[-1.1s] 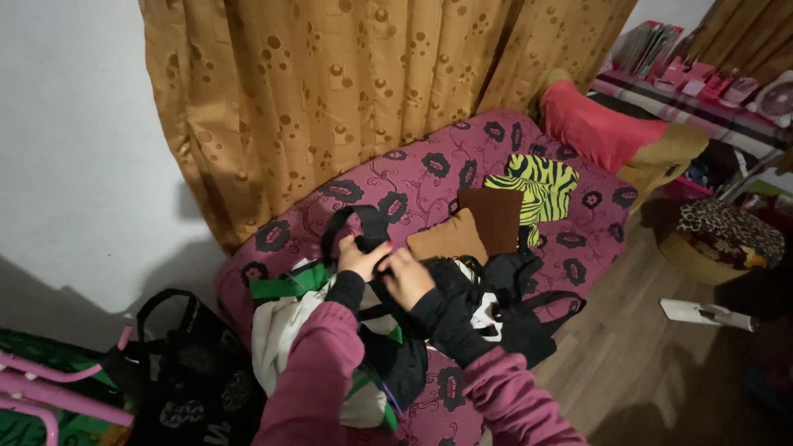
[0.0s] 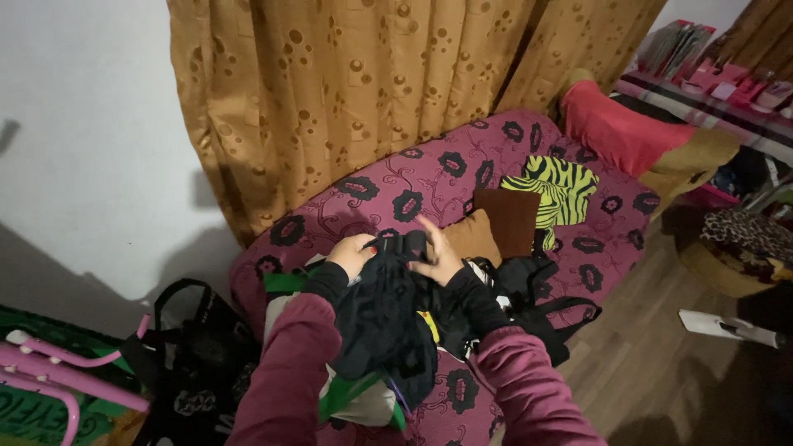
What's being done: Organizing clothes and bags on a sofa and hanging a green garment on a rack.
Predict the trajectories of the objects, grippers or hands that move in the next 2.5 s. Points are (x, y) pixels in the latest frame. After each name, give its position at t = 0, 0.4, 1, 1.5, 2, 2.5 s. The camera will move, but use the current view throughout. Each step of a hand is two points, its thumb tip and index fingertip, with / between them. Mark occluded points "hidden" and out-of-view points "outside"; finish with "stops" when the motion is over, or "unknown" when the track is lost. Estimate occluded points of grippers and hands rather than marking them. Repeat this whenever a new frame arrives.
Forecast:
black fabric bag with long strap: (378, 310) (371, 299) (324, 300) (329, 317) (381, 330) (417, 315)
left hand: (375, 249)/(376, 239) (368, 245)/(367, 234) (293, 252)/(289, 242) (285, 270)/(282, 258) (331, 289)/(319, 277) (418, 255)/(388, 221)
right hand: (409, 266)/(422, 215) (427, 256)/(429, 236) (491, 231)/(491, 220) (502, 195)/(498, 186) (429, 192)/(426, 187) (404, 205)/(401, 197)

